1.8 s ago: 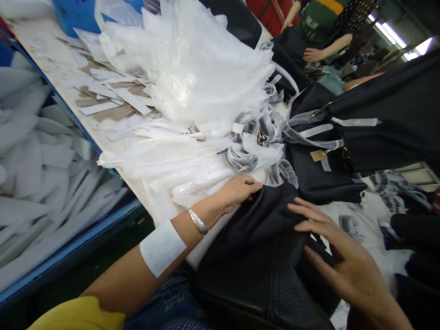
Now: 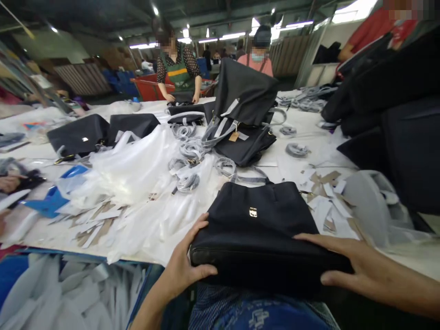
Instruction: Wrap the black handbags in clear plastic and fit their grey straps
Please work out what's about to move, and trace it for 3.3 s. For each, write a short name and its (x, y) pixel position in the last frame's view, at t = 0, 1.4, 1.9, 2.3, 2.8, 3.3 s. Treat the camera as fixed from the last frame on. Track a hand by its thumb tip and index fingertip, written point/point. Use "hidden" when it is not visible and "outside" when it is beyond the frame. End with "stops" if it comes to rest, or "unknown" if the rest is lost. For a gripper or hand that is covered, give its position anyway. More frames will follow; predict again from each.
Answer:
black handbag with gold clasp: (265, 234) (269, 229) (268, 224) (269, 230) (263, 231) (262, 235)
left hand: (216, 267)/(204, 224) (212, 278)/(212, 246) (214, 254)/(205, 227) (216, 263)/(207, 250) (208, 242)/(209, 234) (210, 219)/(205, 216)

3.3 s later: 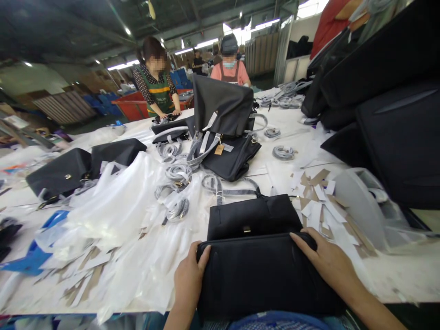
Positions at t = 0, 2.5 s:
black handbag with gold clasp: (261, 257) (254, 207)
left hand: (205, 248)/(200, 243) (231, 204)/(235, 194)
right hand: (296, 236)/(299, 234) (239, 145)/(237, 136)

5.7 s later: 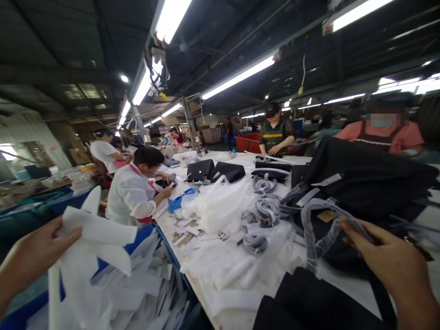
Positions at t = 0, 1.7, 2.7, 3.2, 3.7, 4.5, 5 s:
black handbag with gold clasp: (316, 307) (373, 301) hidden hidden (322, 245) outside outside
bunch of white foam strips: (89, 243) (227, 159) (295, 138) (307, 145) (286, 176) stops
left hand: (88, 227)/(84, 229) (246, 145)/(248, 134) (288, 149)/(298, 142) (313, 150)/(317, 138) (308, 183)/(311, 189) (359, 218)/(359, 214) (355, 215)/(357, 214)
right hand: (341, 223)/(346, 224) (333, 221)/(324, 217) unknown

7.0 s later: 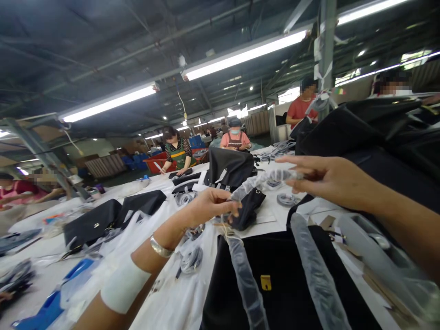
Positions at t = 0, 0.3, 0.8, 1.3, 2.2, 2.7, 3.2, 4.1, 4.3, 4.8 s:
black handbag with gold clasp: (282, 284) (266, 272) (271, 282) (277, 287) (277, 284) (270, 289) (268, 276) (285, 293) (291, 307) outside
left hand: (238, 206)/(239, 213) (217, 194)/(224, 189) (223, 186)/(221, 189) (225, 189)/(229, 193) (222, 169)/(218, 176) (234, 174)/(228, 182) (223, 154)/(232, 168) (227, 135)/(228, 152) (234, 146)/(231, 155) (231, 141)/(234, 131)

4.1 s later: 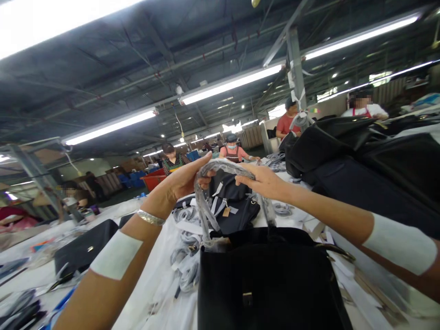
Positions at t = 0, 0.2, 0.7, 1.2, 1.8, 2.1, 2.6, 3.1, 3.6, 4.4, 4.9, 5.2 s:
black handbag with gold clasp: (268, 284) (272, 295) (282, 322) outside (254, 262) (248, 245) (251, 286) outside outside (267, 323) (266, 324) outside
coiled grey strap: (282, 209) (282, 209) (282, 209) (282, 209) (278, 207) (283, 210) (258, 227) (238, 248) (236, 250) (237, 247) (236, 243) (236, 240)
left hand: (215, 155)/(217, 168) (221, 163)/(219, 170) (217, 160)/(221, 151) (198, 164)/(205, 155) (243, 212)/(244, 209) (238, 211)/(238, 209) (233, 216)/(233, 211) (235, 232)/(233, 222) (234, 241)/(236, 232) (232, 252)/(229, 250) (230, 250)/(229, 245) (232, 251)/(235, 249)
right hand: (237, 177)/(237, 180) (237, 178)/(231, 169) (329, 302)/(308, 249) (327, 292)/(301, 251) (278, 204)/(279, 205) (277, 202)/(280, 200) (261, 214)/(253, 209) (238, 240)/(236, 232) (232, 249)/(240, 241) (234, 257)/(238, 249) (234, 253)/(237, 245) (234, 252)/(236, 242)

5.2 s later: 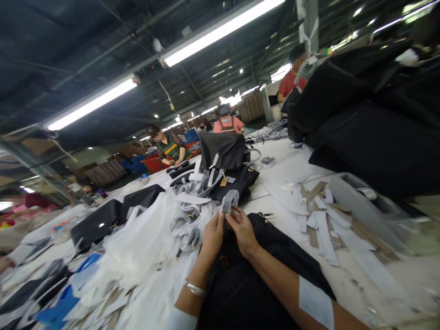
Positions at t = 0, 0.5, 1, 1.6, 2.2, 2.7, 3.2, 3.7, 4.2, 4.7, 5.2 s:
black handbag with gold clasp: (261, 280) (253, 285) (245, 285) (246, 280) (246, 282) (246, 285) (246, 286) (244, 286) (246, 284) (252, 281) (250, 277)
coiled grey strap: (229, 204) (227, 210) (235, 199) (237, 208) (236, 209) (235, 209) (234, 209) (234, 210) (234, 211) (227, 211) (229, 210)
brown and white cardboard strip: hidden hidden hidden hidden hidden (311, 232) (311, 229) (310, 240) (308, 219) (241, 220) (231, 222)
left hand: (225, 214)/(228, 213) (222, 215)/(223, 213) (232, 204)/(233, 202) (236, 216)/(236, 210) (234, 216)/(234, 210) (233, 216)/(234, 210) (232, 216)/(234, 210) (232, 216)/(234, 210) (232, 216)/(234, 210) (220, 214)/(228, 211) (225, 217)/(229, 213)
right hand: (226, 214)/(229, 206) (232, 228)/(230, 217) (240, 259)/(235, 245) (319, 237)/(327, 235) (326, 220)/(317, 213) (324, 234)/(324, 237) (328, 235)/(326, 234) (326, 244)/(327, 242) (316, 221)/(317, 225) (243, 224)/(247, 226) (229, 218)/(228, 219)

